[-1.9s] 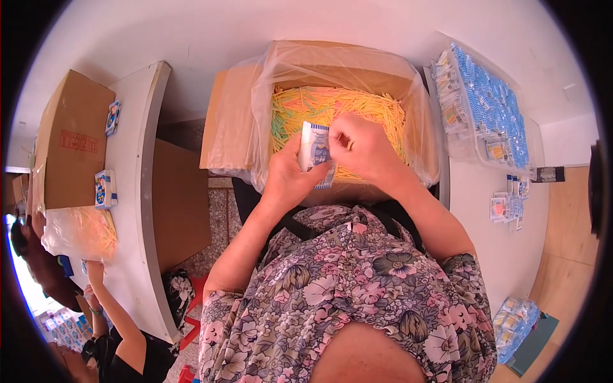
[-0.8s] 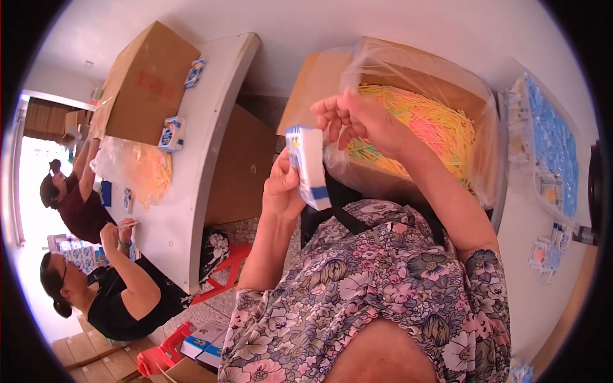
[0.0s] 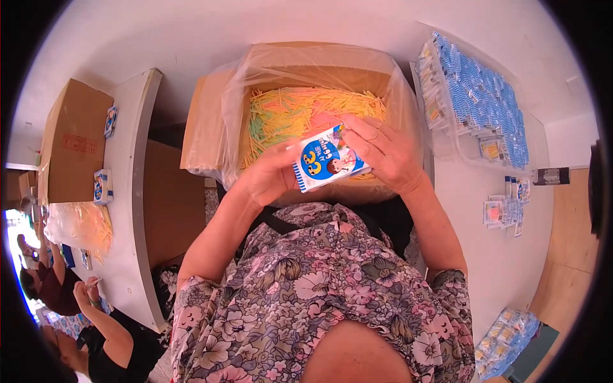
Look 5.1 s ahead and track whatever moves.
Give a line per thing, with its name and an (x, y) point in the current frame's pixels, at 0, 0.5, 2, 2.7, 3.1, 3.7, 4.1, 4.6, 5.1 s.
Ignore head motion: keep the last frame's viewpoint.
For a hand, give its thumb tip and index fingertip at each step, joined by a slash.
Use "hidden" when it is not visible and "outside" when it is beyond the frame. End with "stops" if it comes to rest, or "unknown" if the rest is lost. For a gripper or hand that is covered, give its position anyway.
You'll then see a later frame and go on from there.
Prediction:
stack of blue and white empty packets: (330, 158) (339, 142) (304, 140) (327, 154) (279, 126) (281, 118) (264, 126) stops
blue and white snack packet: hidden hidden hidden hidden hidden hidden (341, 113) (310, 86) (313, 88)
left hand: (294, 141)/(325, 133) (331, 130)/(330, 134) (304, 136)/(298, 120) (347, 154)/(332, 144) (283, 124)/(277, 114) (286, 111)/(284, 111) (336, 107)/(335, 110) (302, 86)/(306, 89) (305, 87)/(310, 90)
right hand: (359, 146)/(351, 131) (360, 118)/(352, 132) (320, 132)/(321, 119) (348, 112)/(340, 132) (350, 125)/(352, 120) (345, 137)/(352, 124) (353, 99)/(356, 102) (374, 116)/(379, 115) (376, 114)/(379, 111)

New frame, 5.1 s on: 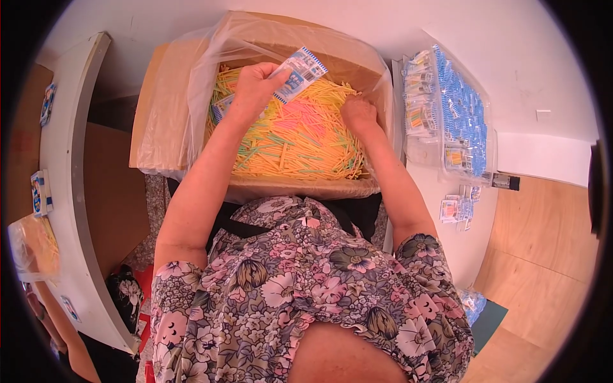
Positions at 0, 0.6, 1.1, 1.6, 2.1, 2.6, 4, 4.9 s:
blue and white snack packet: (298, 75) (294, 73) (296, 74) (296, 77) (316, 111) (336, 118) (348, 115) (349, 107)
bunch of yellow sticks: hidden (335, 86) (336, 86) (334, 80) (353, 101) (388, 124) (385, 105) hidden
left hand: (289, 72)/(293, 76) (284, 73)/(287, 78) (284, 74)/(287, 78) (284, 75)/(287, 78) (306, 106)/(308, 108) (324, 115)/(327, 114) (330, 117)/(332, 113) (334, 109)/(336, 107)
right hand: (349, 106)/(351, 102) (331, 78)/(329, 82) (324, 85)/(328, 90) (323, 73)/(323, 80) (358, 76)/(353, 91) (389, 102)/(384, 117) (377, 87)/(380, 106) (371, 85)/(355, 75)

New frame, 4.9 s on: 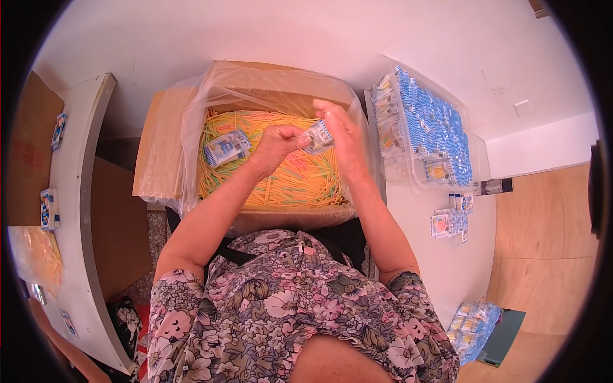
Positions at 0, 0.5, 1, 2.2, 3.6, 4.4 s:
blue and white snack packet: (317, 136) (306, 140) (318, 172) (439, 222) stops
blue and white snack packet: hidden hidden hidden hidden (235, 138) (260, 132)
left hand: (308, 141)/(310, 139) (305, 136)/(308, 138) (289, 134)/(293, 142) (231, 152)/(225, 132) (231, 138)/(231, 133) (267, 137)/(266, 132)
right hand: (332, 113)/(319, 107) (326, 118)/(315, 110) (337, 175)/(337, 164) (334, 189)/(335, 186) (246, 142)/(248, 137) (274, 122)/(276, 123)

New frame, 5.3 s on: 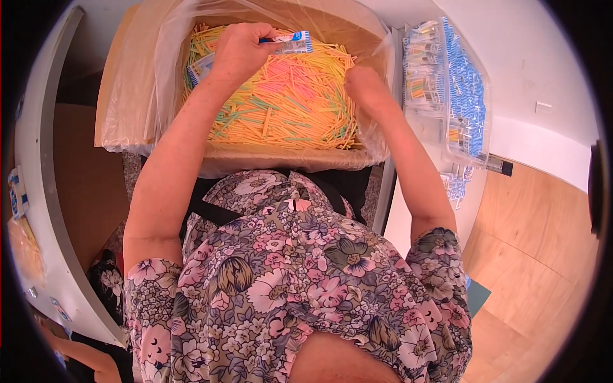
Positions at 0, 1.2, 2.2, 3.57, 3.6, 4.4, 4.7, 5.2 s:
blue and white snack packet: (288, 43) (291, 43) (284, 40) (283, 37) (284, 37) (280, 31) (280, 33) (301, 98)
bunch of yellow sticks: hidden hidden hidden (337, 49) (334, 47) (326, 58) (325, 48) (307, 62)
left hand: (278, 45)/(274, 38) (281, 43)/(278, 36) (273, 39)/(270, 34) (273, 37)/(268, 35) (273, 37)/(268, 35) (268, 32)/(263, 34) (269, 34)/(265, 34) (296, 96)/(299, 94)
right hand: (348, 83)/(352, 82) (344, 89)/(347, 92) (330, 78)/(342, 77) (320, 49)/(326, 51) (318, 48)/(325, 48) (315, 44)/(312, 52) (315, 28)/(318, 38) (313, 36)/(298, 54)

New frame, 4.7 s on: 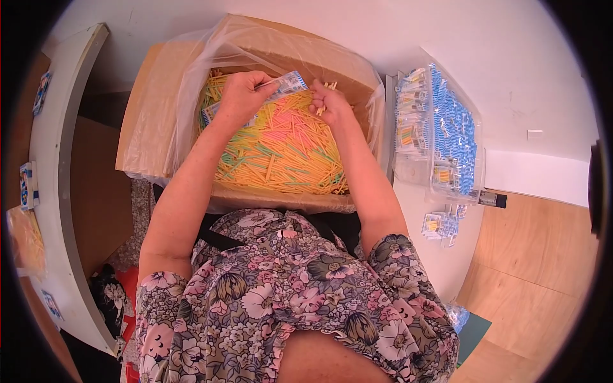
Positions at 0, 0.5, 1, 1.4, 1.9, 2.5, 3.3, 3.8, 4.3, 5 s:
blue and white snack packet: (284, 86) (299, 146) (299, 140) (300, 132) (302, 132) (293, 142) (297, 120) (300, 117) (289, 127) (420, 214)
bunch of yellow sticks: (325, 99) (307, 115) (315, 109) (303, 103) (297, 104) (315, 115) (338, 130) (325, 109) hidden hidden
left hand: (275, 86)/(271, 86) (296, 146)/(299, 144) (296, 143)/(299, 141) (298, 134)/(300, 132) (301, 130)/(302, 130) (295, 138)/(298, 136) (295, 126)/(300, 122) (295, 125)/(300, 121) (280, 118)/(280, 117) (212, 106)/(209, 90)
right hand: (316, 80)/(319, 89) (313, 91)/(299, 107) (287, 116)/(287, 99) (310, 126)/(322, 82) (287, 129)/(302, 90) (299, 102)/(303, 109) (342, 104)/(345, 118) (326, 89)/(333, 102) (325, 149)/(333, 139) (436, 221)/(439, 221)

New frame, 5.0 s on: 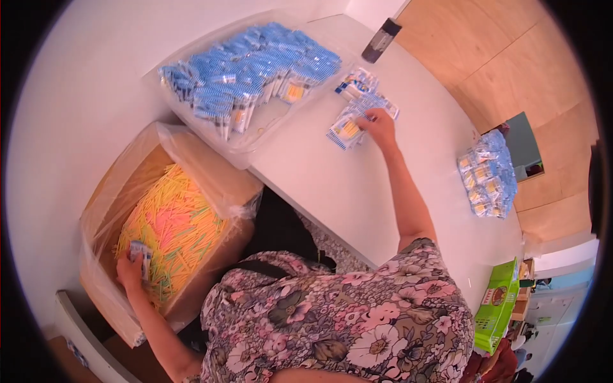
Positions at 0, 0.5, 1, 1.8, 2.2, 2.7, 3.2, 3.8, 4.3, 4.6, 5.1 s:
bunch of yellow sticks: hidden hidden hidden (186, 189) (161, 211) (159, 211) (148, 218) (135, 217) (150, 225) (146, 228) (144, 229)
left hand: (140, 253)/(130, 247) (138, 245)/(130, 244) (139, 251)/(135, 242) (152, 228)/(136, 217) (176, 223)/(174, 204) (168, 214)/(178, 215) (155, 214)/(163, 222) (141, 209)/(150, 215) (148, 212)/(159, 211) (145, 213)/(151, 204) (143, 215)/(153, 204)
right hand: (362, 118)/(367, 114) (241, 180)/(235, 180) (214, 186)/(212, 179) (182, 191)/(187, 188) (161, 226)/(163, 220) (151, 188)/(155, 199) (140, 211)/(139, 203) (195, 217)/(199, 213) (159, 227)/(157, 219) (159, 241)/(121, 219) (147, 235)/(126, 216)

